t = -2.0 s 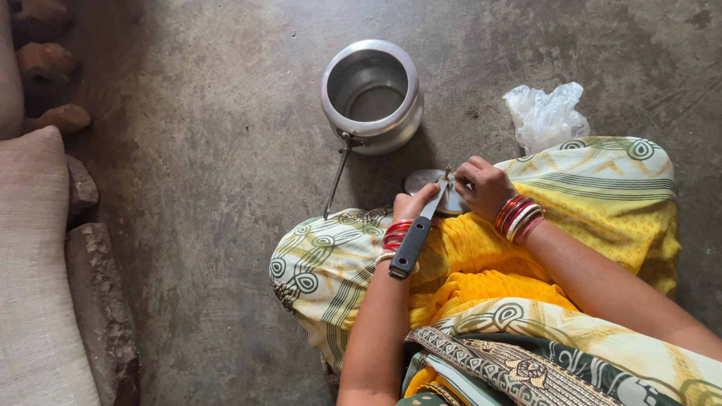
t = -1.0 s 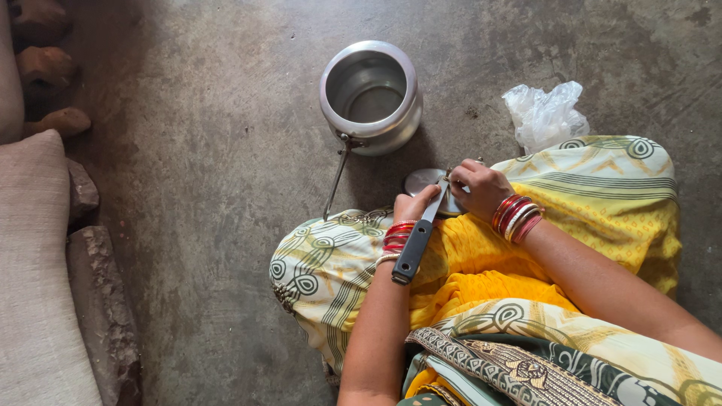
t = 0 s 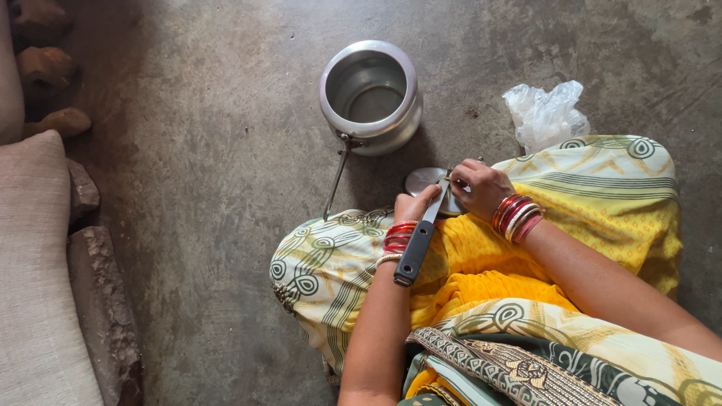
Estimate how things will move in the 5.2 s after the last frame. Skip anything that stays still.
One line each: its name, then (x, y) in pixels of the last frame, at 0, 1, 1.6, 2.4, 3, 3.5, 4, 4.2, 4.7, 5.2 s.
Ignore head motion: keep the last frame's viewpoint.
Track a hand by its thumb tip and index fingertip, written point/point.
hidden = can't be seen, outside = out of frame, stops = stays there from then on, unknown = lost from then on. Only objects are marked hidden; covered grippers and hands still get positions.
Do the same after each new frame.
left hand: (438, 186)/(435, 203) (439, 187)/(435, 203) (439, 189)/(435, 203) (440, 189)/(431, 202) (439, 189)/(432, 200) (440, 189)/(432, 196) (441, 188)/(424, 196) stops

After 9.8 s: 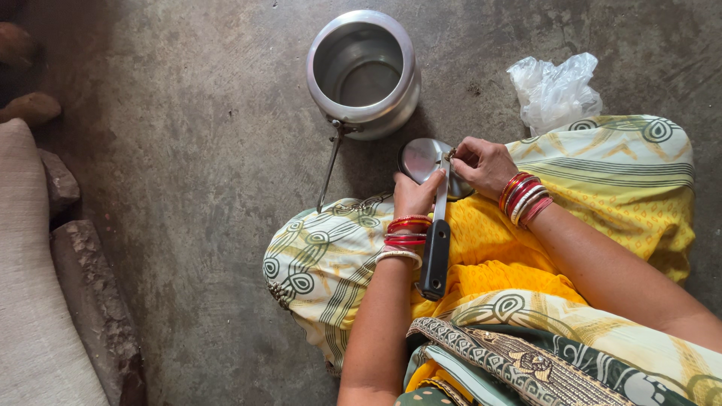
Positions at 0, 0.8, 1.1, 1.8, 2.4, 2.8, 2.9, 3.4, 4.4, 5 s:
steel pressure cooker lid with black handle: (439, 174) (438, 174) (438, 174) (438, 175) (437, 173) (435, 170) (434, 170) (433, 167) (422, 170) (417, 178)
left hand: (442, 168)/(415, 176) (441, 169)/(415, 178) (440, 170)/(416, 178) (440, 169)/(411, 176) (441, 170)/(414, 177) (439, 170)/(412, 177) (439, 170)/(411, 176) (404, 160)/(414, 171) (388, 161)/(407, 171) (377, 161)/(393, 165)
right hand: (454, 163)/(459, 158) (453, 164)/(458, 160) (452, 164)/(457, 159) (451, 163)/(456, 160) (450, 163)/(457, 159) (450, 162)/(456, 159) (450, 161)/(456, 159) (451, 161)/(456, 159) (456, 171)/(452, 159) (448, 177)/(445, 168)

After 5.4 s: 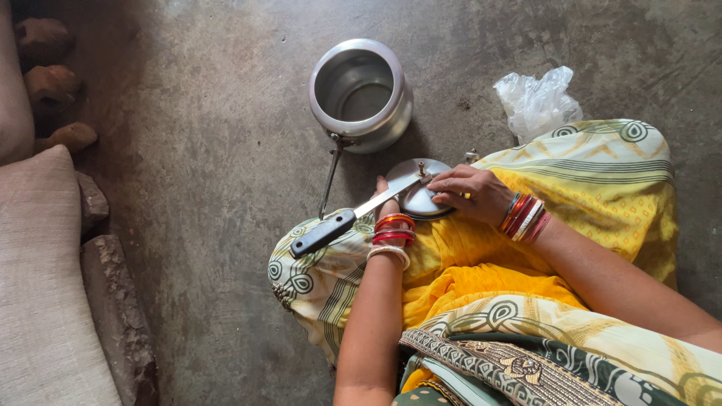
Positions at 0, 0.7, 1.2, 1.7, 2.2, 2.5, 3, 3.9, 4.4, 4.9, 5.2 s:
right hand: (437, 202)/(432, 188) (428, 210)/(425, 199) (420, 197)/(423, 191) (419, 198)/(422, 193) (415, 204)/(421, 195) (414, 200)/(423, 193) (416, 197)/(422, 192) (423, 196)/(429, 192) (424, 196)/(430, 192) (426, 191)/(430, 187) (424, 188)/(428, 184)

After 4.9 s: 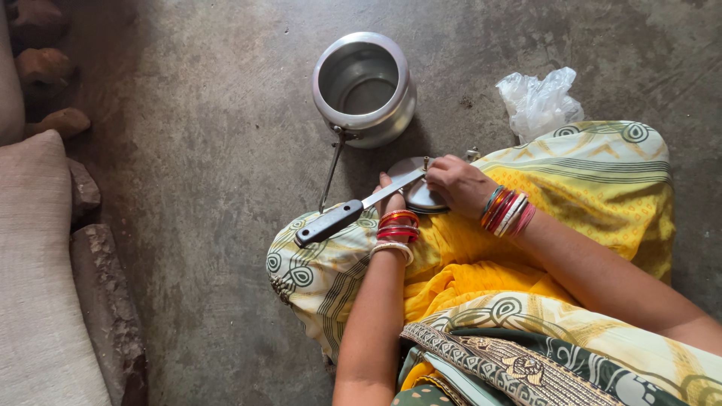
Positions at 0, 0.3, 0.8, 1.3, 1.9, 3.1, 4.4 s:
steel pressure cooker lid with black handle: (414, 183) (413, 182) (412, 180) (412, 180) (416, 180) (396, 151) (460, 135)
left hand: (380, 171)/(396, 177) (380, 171)/(396, 177) (379, 171)/(395, 176) (379, 171)/(397, 175) (397, 183)/(406, 181) (375, 152)/(376, 163) (439, 157)/(424, 157)
right hand: (428, 189)/(432, 186) (427, 186)/(431, 182) (428, 186)/(432, 183) (429, 191)/(433, 188) (429, 178)/(435, 176) (477, 132)/(481, 130) (501, 137)/(473, 141)

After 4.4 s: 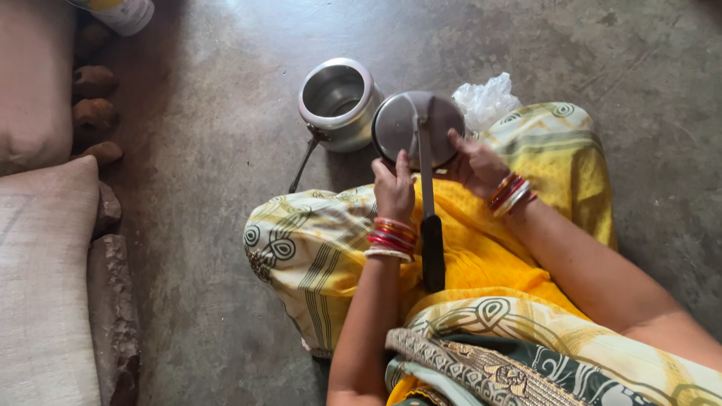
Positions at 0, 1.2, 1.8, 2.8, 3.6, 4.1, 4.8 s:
steel pressure cooker lid with black handle: (420, 133) (432, 115) (427, 134) (433, 138) stops
left hand: (403, 149)/(393, 155) (437, 141)/(423, 129) (436, 154)/(421, 141) (439, 160)/(426, 146) (432, 159)/(423, 150) stops
right hand: (453, 132)/(433, 139) (455, 121)/(437, 124) (440, 136)/(430, 143) (444, 140)/(432, 144) (442, 141)/(434, 149) stops

